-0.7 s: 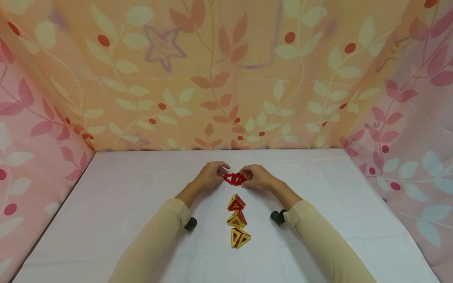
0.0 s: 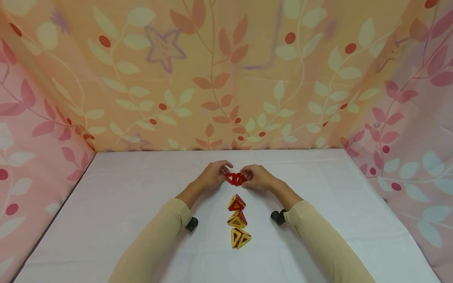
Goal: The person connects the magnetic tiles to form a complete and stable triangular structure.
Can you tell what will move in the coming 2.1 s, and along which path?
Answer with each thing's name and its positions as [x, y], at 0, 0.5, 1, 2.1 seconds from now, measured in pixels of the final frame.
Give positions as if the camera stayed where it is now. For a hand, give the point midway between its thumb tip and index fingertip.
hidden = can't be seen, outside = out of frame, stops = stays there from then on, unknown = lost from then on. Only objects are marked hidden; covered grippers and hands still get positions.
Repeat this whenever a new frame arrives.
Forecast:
left hand: [228, 173] [230, 171] [233, 171] [237, 172]

